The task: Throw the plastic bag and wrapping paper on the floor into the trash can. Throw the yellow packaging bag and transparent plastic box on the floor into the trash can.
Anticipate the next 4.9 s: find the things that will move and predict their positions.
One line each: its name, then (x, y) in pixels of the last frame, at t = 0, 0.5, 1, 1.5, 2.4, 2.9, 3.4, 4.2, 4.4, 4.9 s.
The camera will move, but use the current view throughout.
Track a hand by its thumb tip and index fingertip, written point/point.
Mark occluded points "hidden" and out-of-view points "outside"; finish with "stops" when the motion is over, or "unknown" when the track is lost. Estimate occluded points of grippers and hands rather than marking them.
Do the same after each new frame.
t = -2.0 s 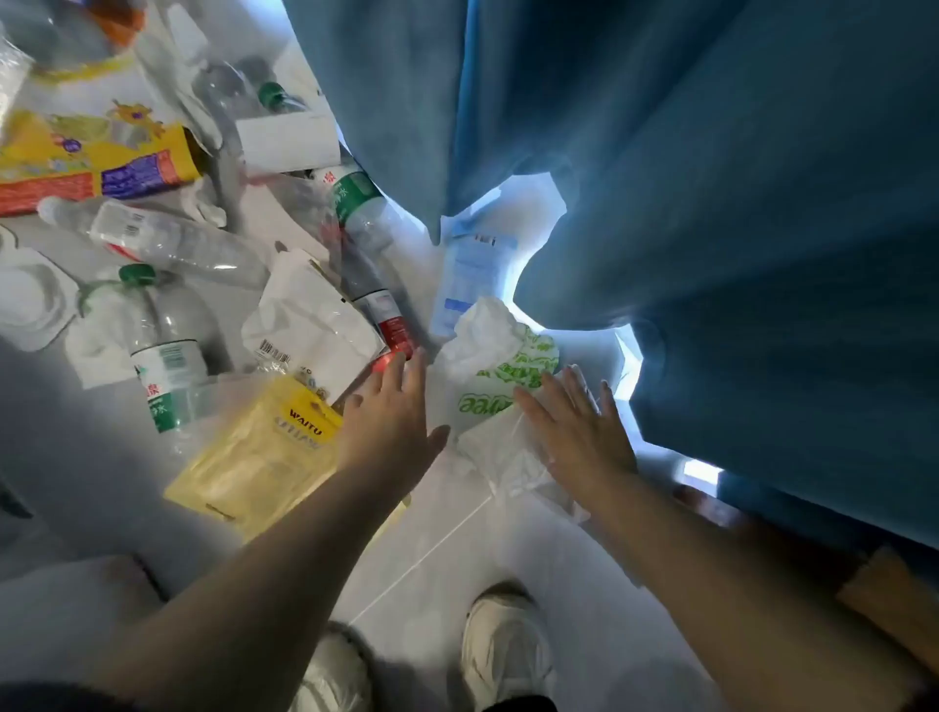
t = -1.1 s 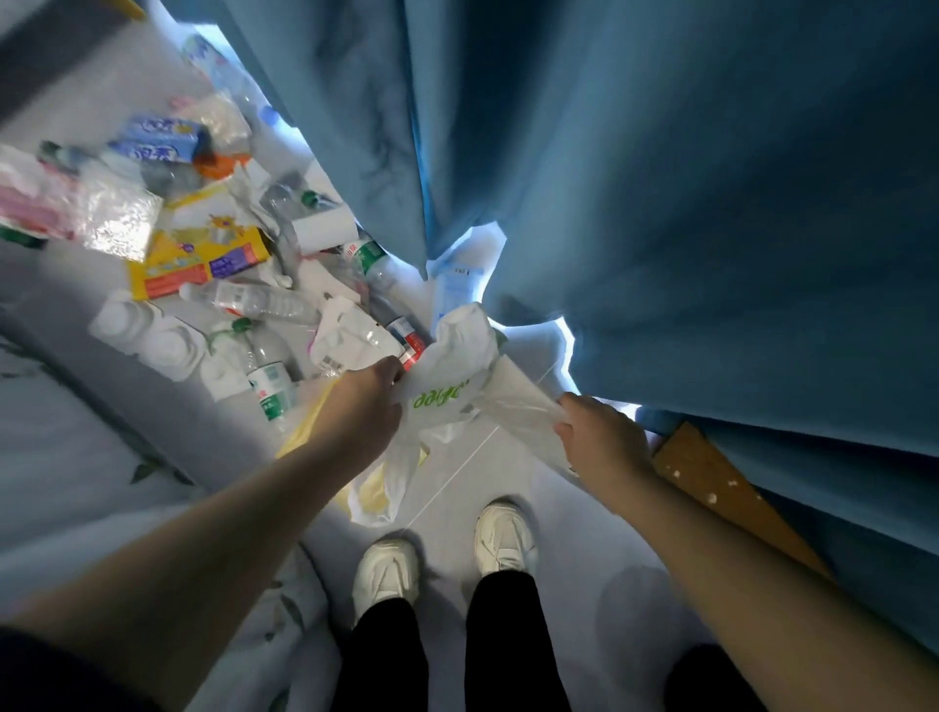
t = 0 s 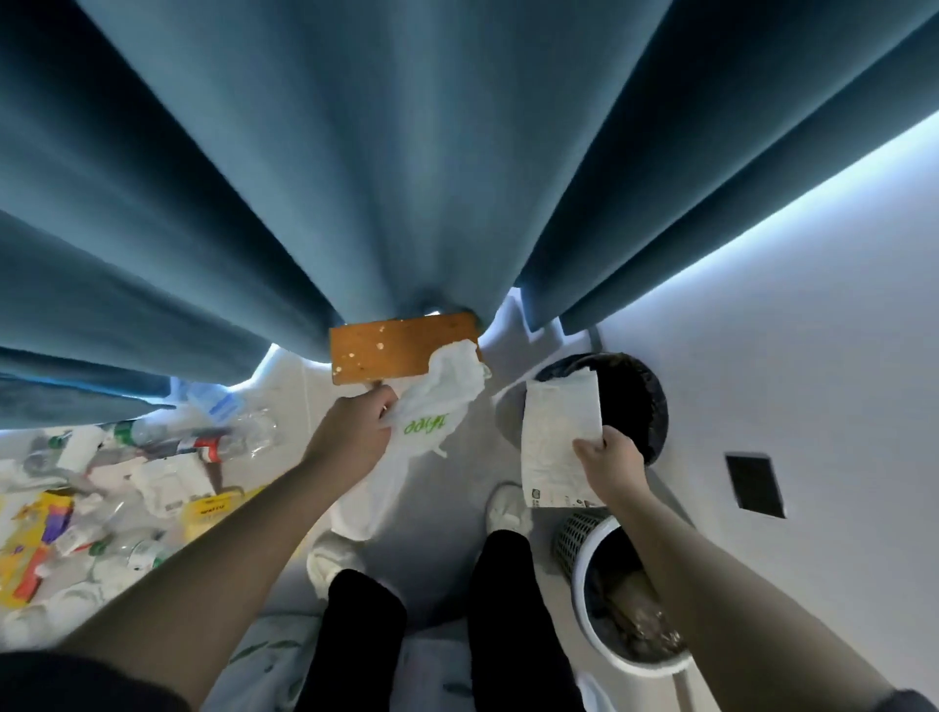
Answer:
white plastic bag with green print: (425, 414) (641, 385) (599, 401) (581, 413) (565, 397) (565, 397) hidden hidden hidden hidden
flat white wrapping pouch: (562, 437) (675, 442) (636, 436) (633, 425) (582, 405) stops
left hand: (391, 416)/(393, 420) (592, 370)/(600, 374) (586, 423)/(605, 400) (578, 430)/(580, 403) (546, 415)/(556, 386) (544, 409)/(551, 371) (437, 432)/(416, 385) (179, 531)/(143, 509) (197, 546)/(154, 529) (218, 548)/(165, 559)
right hand: (581, 439)/(582, 449) (695, 447)/(689, 448) (650, 438)/(646, 443) (645, 430)/(642, 432) (562, 435)/(566, 397) (575, 429)/(581, 389) (487, 425)/(471, 375) (242, 487)/(213, 448) (237, 483)/(212, 442) (268, 455)/(240, 421)

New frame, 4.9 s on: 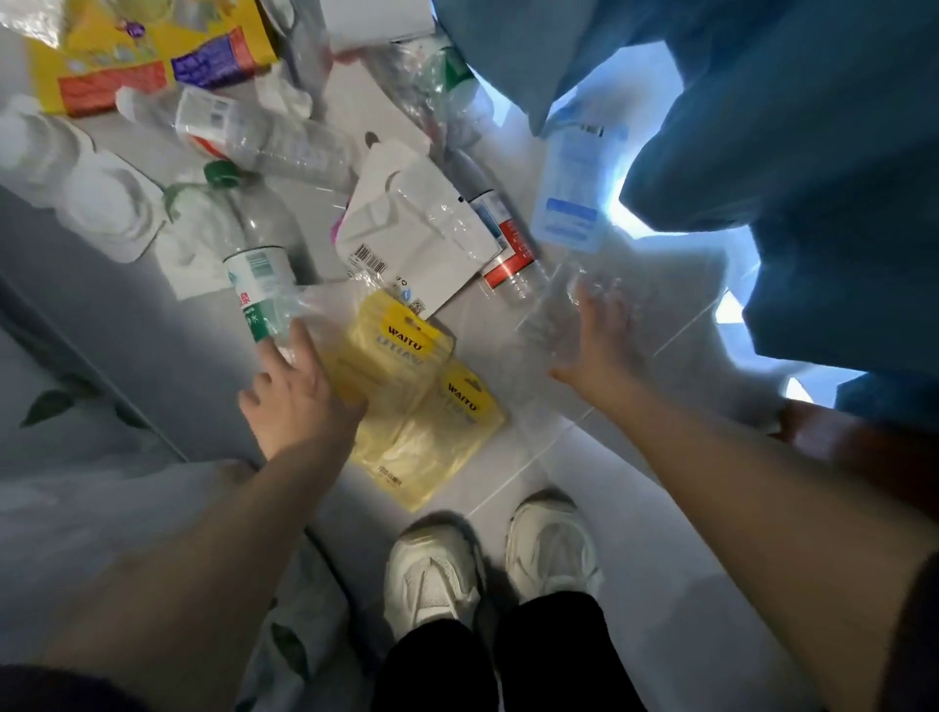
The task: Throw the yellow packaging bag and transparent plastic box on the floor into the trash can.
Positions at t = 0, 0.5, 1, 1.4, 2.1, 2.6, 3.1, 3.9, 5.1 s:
yellow WAITU packaging bag: (381, 367) (380, 394) (411, 448) (601, 643) hidden outside outside outside outside
small transparent plastic box: (575, 316) (580, 321) (700, 360) outside hidden outside outside hidden hidden
left hand: (363, 402)/(295, 327) (348, 379)/(334, 359) (370, 396)/(361, 365) unknown
right hand: (549, 366)/(582, 277) (577, 340)/(575, 333) (695, 409)/(690, 408) outside unknown

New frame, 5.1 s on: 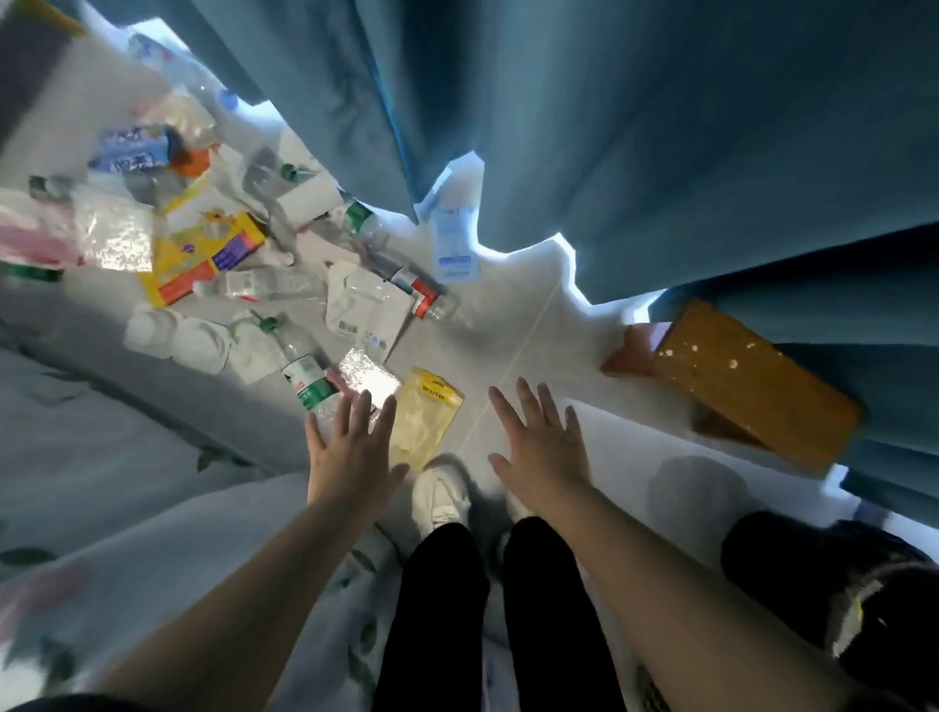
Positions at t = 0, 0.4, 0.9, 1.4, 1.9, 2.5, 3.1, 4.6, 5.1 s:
yellow WAITU packaging bag: (423, 417) (423, 417) (423, 417) (426, 419) (428, 385) (654, 436) outside (820, 594) (820, 594)
clear shiny plastic wrapper: (368, 377) (368, 377) (368, 377) (379, 393) (325, 380) (471, 512) outside (930, 652) (839, 600)
left hand: (412, 454)/(390, 385) (393, 432)/(378, 385) (364, 399)/(377, 348) (362, 382)/(373, 363) (327, 389)/(322, 392) (443, 491)/(426, 505) outside (883, 661)/(935, 638) (788, 613)/(828, 594)
right hand: (486, 448)/(494, 382) (453, 433)/(432, 383) (441, 401)/(408, 378) (458, 394)/(446, 385) (482, 392)/(490, 385) (737, 560)/(754, 561) outside outside/(929, 696) (869, 694)/(888, 665)

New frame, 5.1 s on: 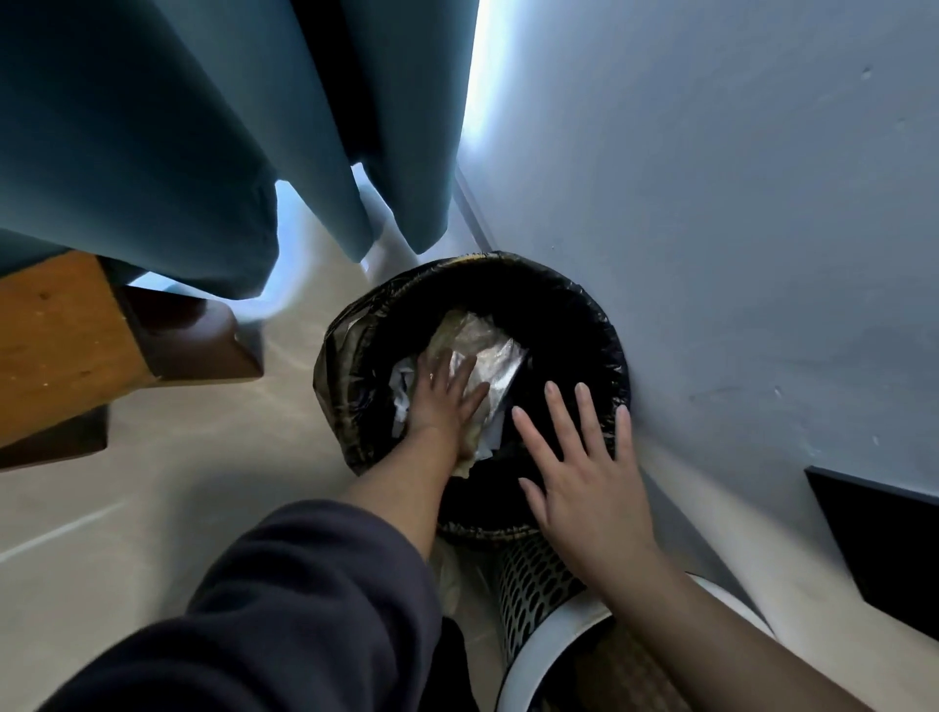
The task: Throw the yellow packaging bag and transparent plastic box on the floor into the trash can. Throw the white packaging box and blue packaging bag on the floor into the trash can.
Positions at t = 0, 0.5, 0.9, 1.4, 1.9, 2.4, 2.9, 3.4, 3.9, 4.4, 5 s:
clear shiny plastic wrapper: (490, 367) (465, 368) (465, 368) hidden hidden hidden hidden hidden hidden hidden hidden
left hand: (474, 435)/(487, 369) (353, 538)/(329, 396) outside outside outside outside outside outside outside outside outside
right hand: (524, 470)/(528, 405) (471, 522)/(476, 414) outside outside outside outside outside outside outside outside outside

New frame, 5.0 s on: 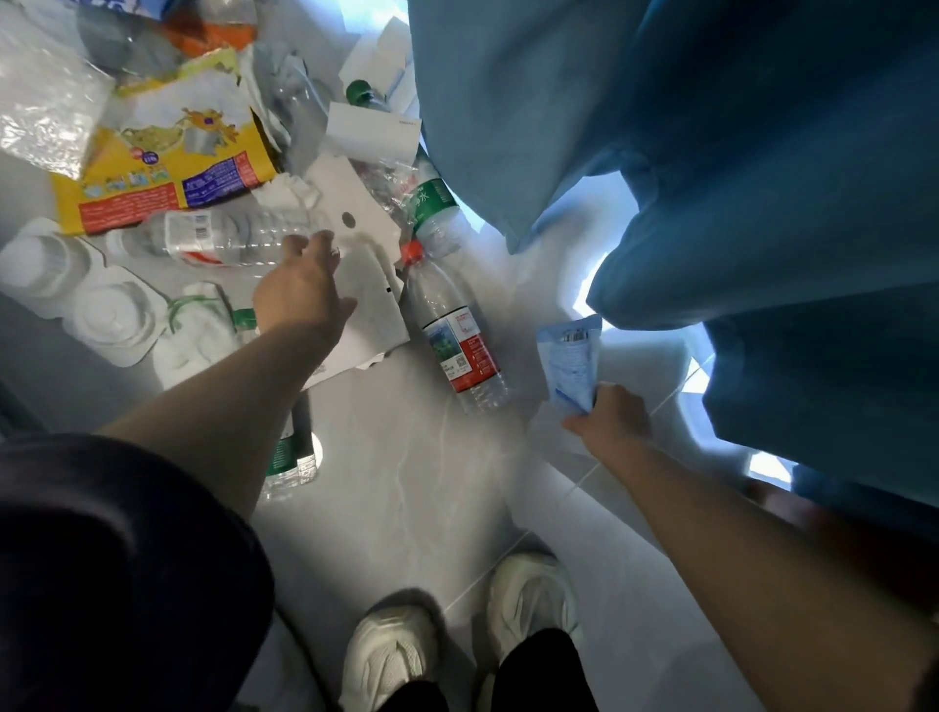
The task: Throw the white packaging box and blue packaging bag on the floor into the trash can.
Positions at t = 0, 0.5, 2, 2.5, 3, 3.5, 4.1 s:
pink packaging strip: (324, 283) (346, 295) hidden outside outside outside outside
white packaging with barcode: (359, 311) (348, 364) hidden outside outside outside outside
blue and translucent packaging bag: (568, 370) (584, 392) hidden hidden outside outside outside
left hand: (350, 299)/(325, 240) (349, 317)/(335, 323) unknown
right hand: (557, 415)/(582, 406) (560, 442)/(591, 428) unknown

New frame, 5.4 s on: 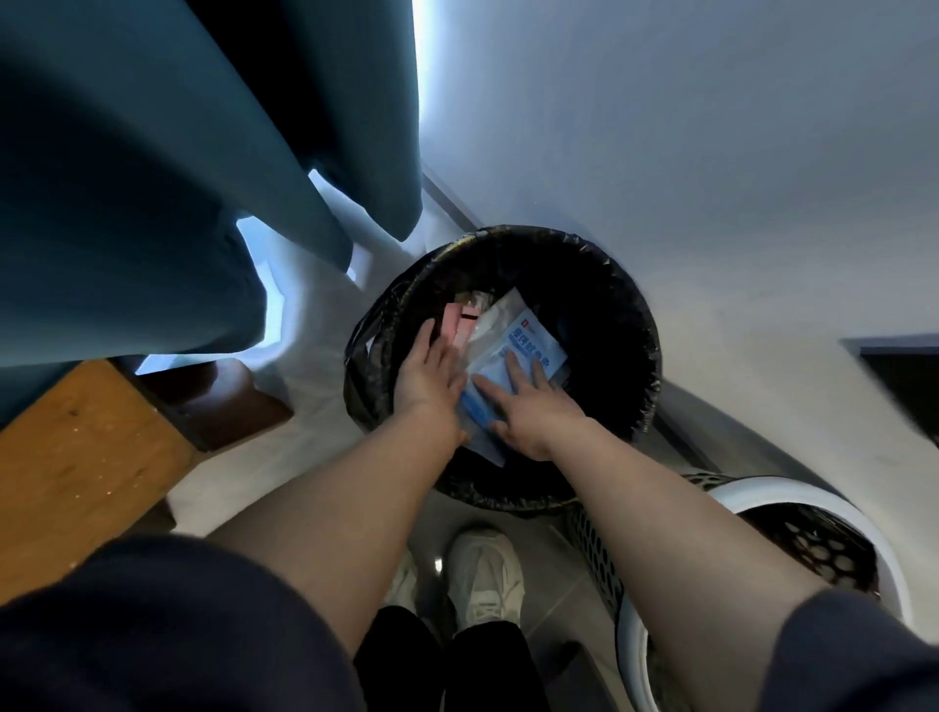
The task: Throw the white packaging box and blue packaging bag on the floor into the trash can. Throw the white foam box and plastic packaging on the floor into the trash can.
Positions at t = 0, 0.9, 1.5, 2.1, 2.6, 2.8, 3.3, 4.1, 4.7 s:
blue and translucent packaging bag: (509, 360) (497, 417) (497, 417) hidden hidden hidden hidden hidden hidden

